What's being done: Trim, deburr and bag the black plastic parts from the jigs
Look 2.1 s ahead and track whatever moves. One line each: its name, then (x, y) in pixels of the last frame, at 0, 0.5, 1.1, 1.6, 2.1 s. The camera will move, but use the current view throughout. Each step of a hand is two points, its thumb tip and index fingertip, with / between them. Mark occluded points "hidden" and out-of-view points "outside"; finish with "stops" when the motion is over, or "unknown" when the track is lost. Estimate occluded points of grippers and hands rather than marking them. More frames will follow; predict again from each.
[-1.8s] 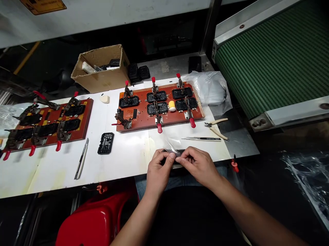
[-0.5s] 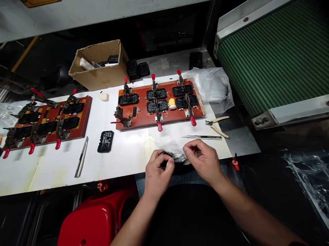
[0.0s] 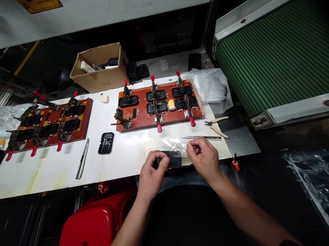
black plastic part: (169, 160) (164, 170) (162, 163) (173, 160) (172, 154)
small clear plastic bag: (175, 150) (166, 159) (167, 157) (174, 156) (172, 155)
left hand: (166, 158)/(165, 158) (164, 171)/(162, 167) (162, 164)/(162, 160) (174, 173)/(175, 156) (171, 164)/(169, 158)
right hand: (191, 145)/(190, 148) (180, 151)/(177, 153) (169, 166)/(164, 165) (176, 164)/(173, 163) (173, 165)/(170, 164)

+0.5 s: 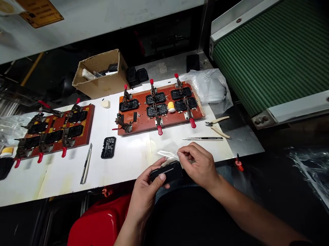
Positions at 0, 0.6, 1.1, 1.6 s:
black plastic part: (167, 172) (164, 166) (176, 162) (174, 156)
small clear plastic bag: (169, 161) (169, 159) (176, 158) (174, 157)
left hand: (166, 173)/(165, 170) (165, 166)/(164, 162) (177, 176)/(177, 158) (173, 166)/(171, 160)
right hand: (182, 153)/(179, 155) (171, 169)/(167, 167) (178, 166)/(175, 166) (175, 167)/(172, 167)

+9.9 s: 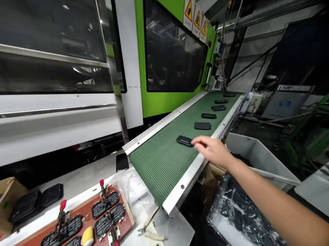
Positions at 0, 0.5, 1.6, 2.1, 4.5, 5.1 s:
black plastic part: (185, 141) (140, 215) outside outside stops
black plastic part: (72, 243) (72, 243) (72, 243) (72, 243) outside hidden
right hand: (195, 146)/(190, 146) (142, 207)/(140, 220) outside outside outside unknown

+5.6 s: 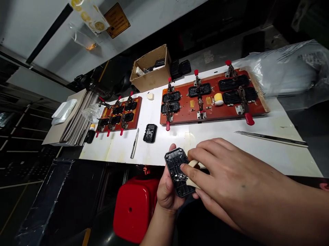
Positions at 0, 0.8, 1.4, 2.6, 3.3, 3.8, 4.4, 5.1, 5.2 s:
black plastic part: (179, 172) (186, 171) (179, 163) (140, 83) (205, 162) (211, 169) (214, 177) (204, 164) (211, 161)
cream-handled flush cutters: (191, 172) (202, 170) hidden (288, 123) stops
slim metal utility knife: (272, 139) (272, 139) (267, 133) (256, 163) (228, 174) (231, 168) (248, 151) (235, 176) (247, 170)
left hand: (172, 176)/(173, 148) (179, 175)/(181, 149) (178, 163)/(178, 146) (152, 88)/(140, 66) (214, 175)/(211, 149) (219, 183)/(218, 155) (218, 186)/(223, 161) (205, 159)/(197, 147) (212, 167)/(198, 145)
right hand: (197, 185)/(182, 174) (204, 180)/(202, 179) (274, 140)/(265, 126) (259, 170)/(245, 154) (240, 181)/(221, 168) (240, 170)/(223, 159) (231, 154)/(230, 156) (222, 181)/(222, 172) (222, 171)/(227, 171)

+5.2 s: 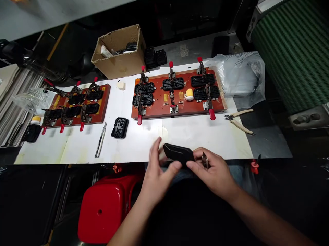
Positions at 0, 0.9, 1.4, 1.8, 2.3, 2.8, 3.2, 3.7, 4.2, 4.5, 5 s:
black plastic part: (179, 154) (173, 161) (183, 171) (181, 169) (170, 142) (176, 145) stops
slim metal utility knife: (205, 161) (184, 171) (211, 135) (220, 137) stops
small yellow and white spool: (189, 94) (189, 94) (189, 94) (189, 94) (186, 93) (182, 144) (182, 142) (184, 147) (182, 136) (182, 136) (185, 146)
left hand: (177, 161)/(166, 141) (174, 173)/(177, 149) (180, 184)/(189, 157) (177, 175)/(185, 155) (173, 144)/(162, 128) (181, 156)/(176, 135) stops
right hand: (186, 164)/(190, 163) (191, 172)/(179, 163) (208, 136)/(207, 133) (188, 156)/(191, 168) (184, 96)/(187, 95) (186, 145)/(179, 137) (185, 147)/(180, 142) (184, 146)/(180, 143) (178, 137)/(182, 134) (178, 137)/(183, 134) (182, 147)/(183, 144)

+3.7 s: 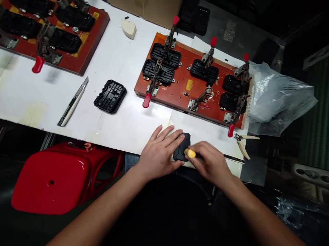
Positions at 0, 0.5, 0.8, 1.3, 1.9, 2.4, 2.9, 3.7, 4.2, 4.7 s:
black plastic part: (182, 147) (182, 147) (182, 147) (183, 147) (183, 146) (183, 147) (188, 146) (128, 181) (124, 182) (163, 177)
small yellow and white spool: (190, 154) (192, 141) (191, 141) (191, 154) (196, 143) (226, 99) (223, 99) stops
red air blow gun: (232, 184) (232, 184) (232, 184) (232, 184) (232, 184) (232, 184) (232, 184) (187, 197) (217, 195) (244, 194)
left hand: (182, 161)/(185, 137) (183, 160)/(185, 136) (183, 161)/(185, 137) (183, 160)/(186, 137) (183, 160)/(187, 136) (182, 161)/(186, 137) (182, 159)/(194, 132) (131, 188)/(128, 163) (128, 191)/(126, 166) (171, 179)/(168, 172)
right hand: (190, 153)/(188, 150) (187, 141)/(193, 139) (187, 141)/(194, 140) (187, 154)/(190, 152) (194, 147)/(195, 145) (215, 104)/(228, 97) (212, 157)/(218, 153) (187, 205)/(190, 197) unknown

